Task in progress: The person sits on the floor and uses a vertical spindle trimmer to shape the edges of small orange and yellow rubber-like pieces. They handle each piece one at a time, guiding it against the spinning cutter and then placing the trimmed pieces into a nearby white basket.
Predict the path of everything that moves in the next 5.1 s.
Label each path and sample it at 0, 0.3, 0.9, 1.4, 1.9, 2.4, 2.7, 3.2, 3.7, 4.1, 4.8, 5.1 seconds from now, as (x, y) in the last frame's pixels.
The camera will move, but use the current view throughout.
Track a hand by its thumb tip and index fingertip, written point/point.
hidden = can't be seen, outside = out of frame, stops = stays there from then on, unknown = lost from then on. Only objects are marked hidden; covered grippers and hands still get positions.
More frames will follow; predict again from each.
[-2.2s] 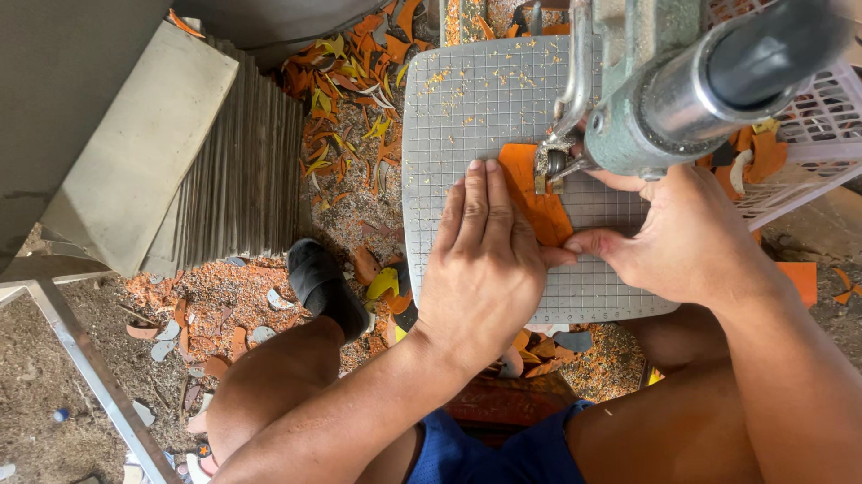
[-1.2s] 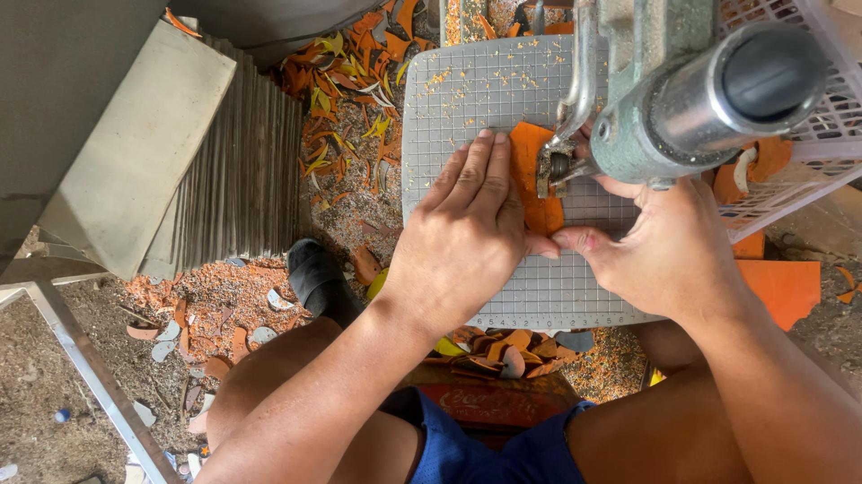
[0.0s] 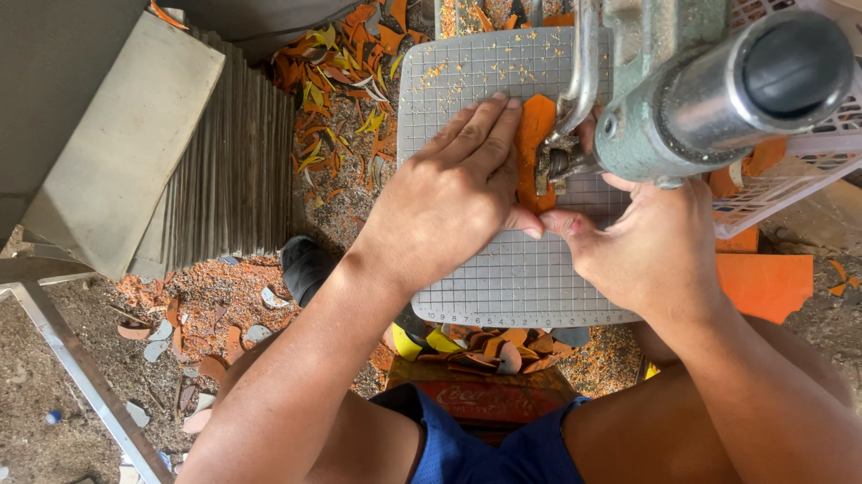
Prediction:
curved orange rubber piece: (535, 155) (536, 146) (532, 145) (538, 139) (543, 133) (544, 127) (545, 110) (532, 31) (495, 91) (445, 132) (724, 178) hidden
left hand: (535, 232)/(500, 150) (529, 225)/(506, 136) (531, 219)/(510, 162) (532, 206)/(520, 163) (527, 204)/(521, 148) (525, 194)/(526, 151) (521, 179)/(522, 132) (490, 86)/(520, 37) (477, 161)/(473, 124) (419, 169)/(400, 122) (365, 220)/(373, 195) (322, 214)/(318, 186)
right hand: (548, 213)/(583, 132) (549, 209)/(586, 123) (584, 144)/(585, 112) (597, 159)/(584, 135) (592, 151)/(585, 134) (597, 151)/(595, 140) (592, 139)/(592, 119) (587, 45)/(598, 8) (671, 66)/(698, 12) (678, 114)/(689, 82) (777, 177)/(745, 168) (651, 252)/(636, 231)

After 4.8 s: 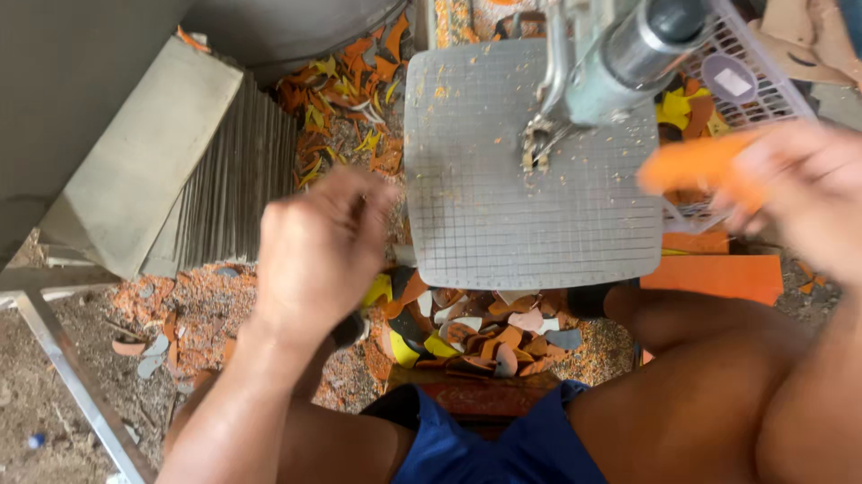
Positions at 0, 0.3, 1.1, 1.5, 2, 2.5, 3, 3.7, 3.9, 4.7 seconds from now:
curved orange rubber piece: hidden hidden (470, 355) (560, 211) (548, 206) (545, 200) (547, 197) (551, 188) (558, 183) (563, 179)
left hand: (381, 197)/(388, 174) (343, 188)/(340, 164) (362, 201)/(348, 193) (470, 243)/(465, 226) (529, 266)/(525, 208) (512, 252)/(516, 205) (517, 247)/(517, 203) (518, 233)/(520, 192) (531, 226)/(527, 190) (571, 216)/(543, 174)
right hand: (749, 160)/(721, 155) (641, 244)/(626, 227) (499, 384)/(481, 376) (560, 284)/(559, 238) (556, 262)/(567, 201) (552, 249)/(564, 194) (548, 246)/(564, 193) (555, 232)/(574, 207) (557, 227)/(593, 192) (581, 212)/(608, 165)

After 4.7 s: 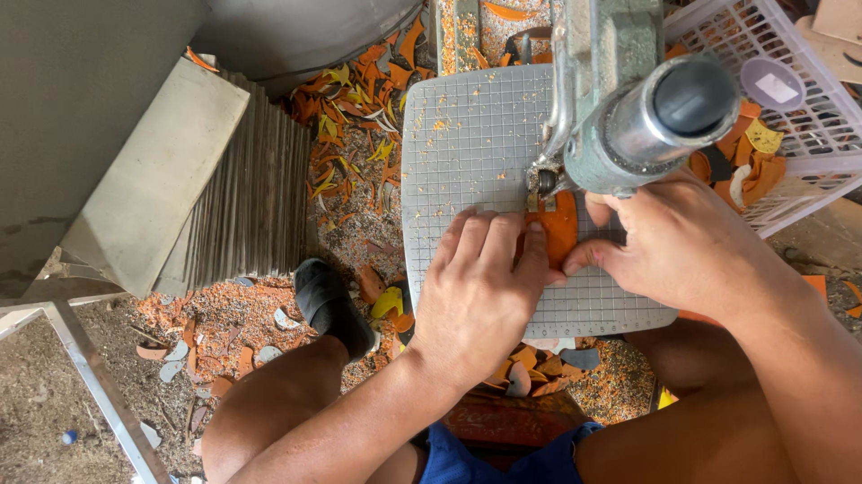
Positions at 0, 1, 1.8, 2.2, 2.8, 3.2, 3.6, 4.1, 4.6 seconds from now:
curved orange rubber piece: (556, 229) (547, 229) (546, 214) (546, 212) (548, 206) (546, 199) (547, 193) (545, 189) (541, 181)
left hand: (561, 272)/(533, 226) (529, 295)/(512, 181) (530, 290)/(512, 171) (540, 286)/(508, 171) (535, 277)/(514, 184) (537, 271)/(509, 179) (540, 269)/(507, 179) (541, 265)/(505, 176) (543, 262)/(503, 171)
right hand: (577, 261)/(606, 215) (544, 264)/(572, 238) (548, 251)/(564, 230) (564, 245)/(572, 217) (578, 244)/(575, 209) (582, 240)/(579, 221) (585, 224)/(600, 235) (583, 219)/(601, 232) (584, 210)/(590, 208)

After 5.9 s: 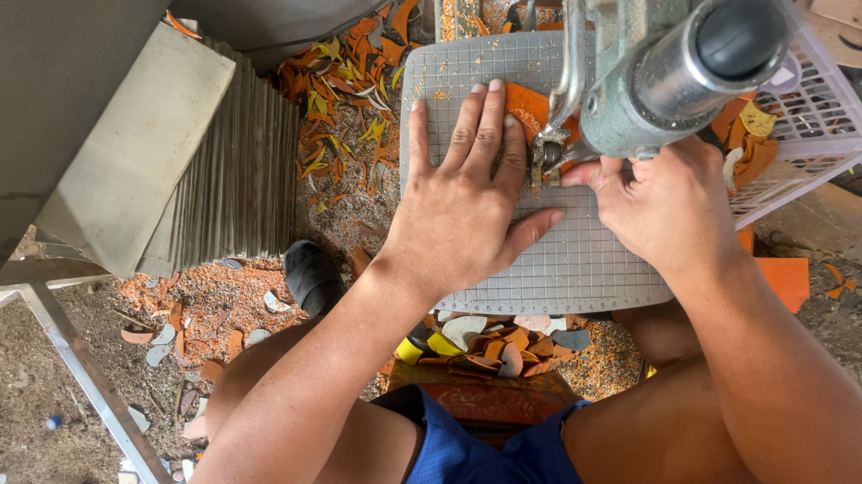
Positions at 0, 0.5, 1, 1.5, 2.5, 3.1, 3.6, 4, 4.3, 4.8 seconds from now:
curved orange rubber piece: (539, 118) (537, 112) (535, 105) (536, 70) (547, 103) (514, 141) (274, 93) hidden hidden hidden
curved orange rubber piece: hidden hidden hidden hidden hidden hidden hidden hidden (556, 360) (558, 236)
left hand: (557, 214)/(510, 120) (555, 212)/(509, 117) (556, 208)/(508, 112) (563, 201)/(520, 88) (527, 124)/(560, 108) (495, 144)/(482, 132) (250, 146)/(244, 110) (286, 153)/(273, 139) (386, 204)/(383, 187) (517, 300)/(507, 234)
right hand: (598, 153)/(588, 139) (597, 156)/(586, 143) (586, 161)/(576, 150) (587, 115)/(589, 90) (756, 87)/(806, 55) (701, 190)/(734, 165) (608, 270)/(612, 256) (569, 290)/(573, 285) (601, 358)/(589, 326) (598, 249)/(625, 212)

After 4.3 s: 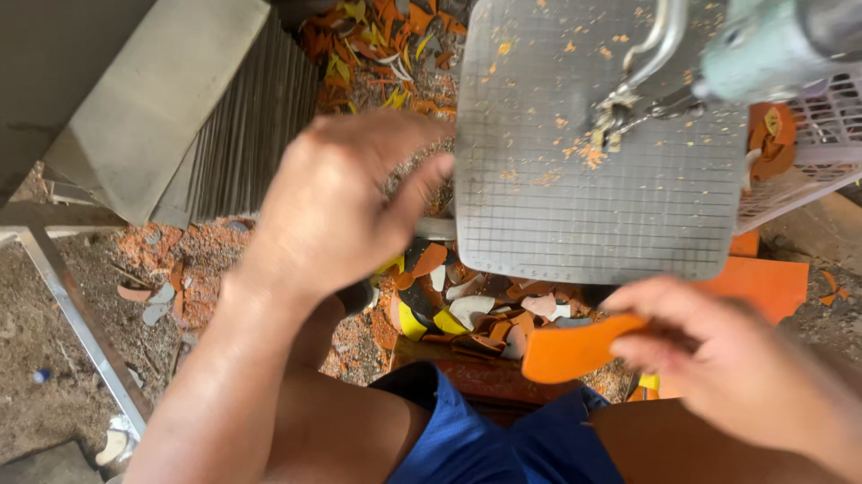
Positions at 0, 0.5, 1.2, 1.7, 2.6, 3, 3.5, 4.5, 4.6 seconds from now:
curved orange rubber piece: (579, 348) (607, 217) (592, 191) (592, 191) (598, 190) (600, 186) (598, 180) (588, 153) (588, 153)
left hand: (442, 165)/(439, 147) (563, 278)/(560, 209) (578, 227)/(566, 181) (577, 226)/(563, 186) (574, 218)/(565, 181) (572, 215)/(563, 181) (573, 207)/(568, 170) (561, 185)/(565, 145) (560, 184)/(566, 143)
right hand: (628, 349)/(616, 317) (643, 236)/(675, 200) (609, 255)/(613, 225) (621, 254)/(614, 226) (618, 253)/(620, 226) (618, 249)/(624, 223) (613, 238)/(621, 214) (591, 215)/(602, 193) (590, 214)/(601, 193)

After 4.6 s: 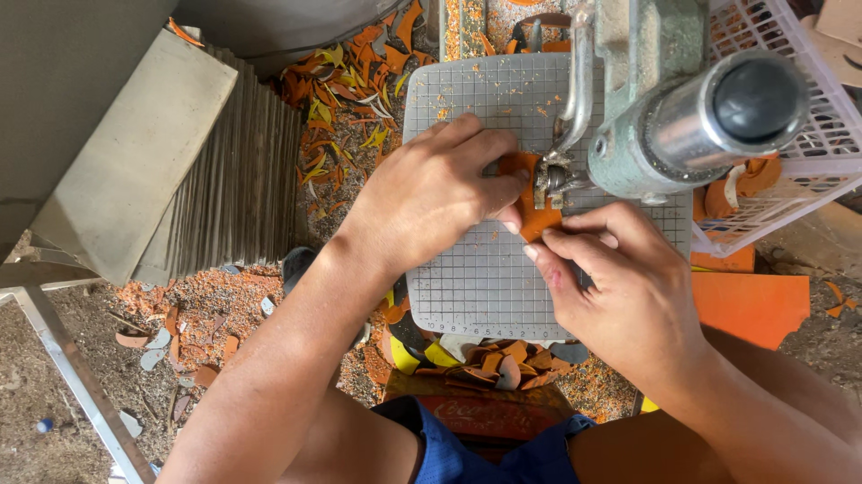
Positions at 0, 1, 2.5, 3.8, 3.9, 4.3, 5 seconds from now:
curved orange rubber piece: (532, 196) (531, 190) (538, 159) (554, 125) (559, 109) (498, 121) (738, 187)
left hand: (508, 226)/(511, 187) (559, 249)/(509, 201) (532, 232)/(516, 168) (531, 192)/(545, 119) (531, 179)/(553, 130) (459, 180)/(472, 160) (461, 284)/(471, 251)
right hand: (540, 254)/(547, 234) (569, 249)/(605, 156) (561, 233)/(602, 172) (598, 206)/(594, 182) (601, 194)/(598, 170) (673, 110)/(701, 86) (710, 246)/(730, 192)

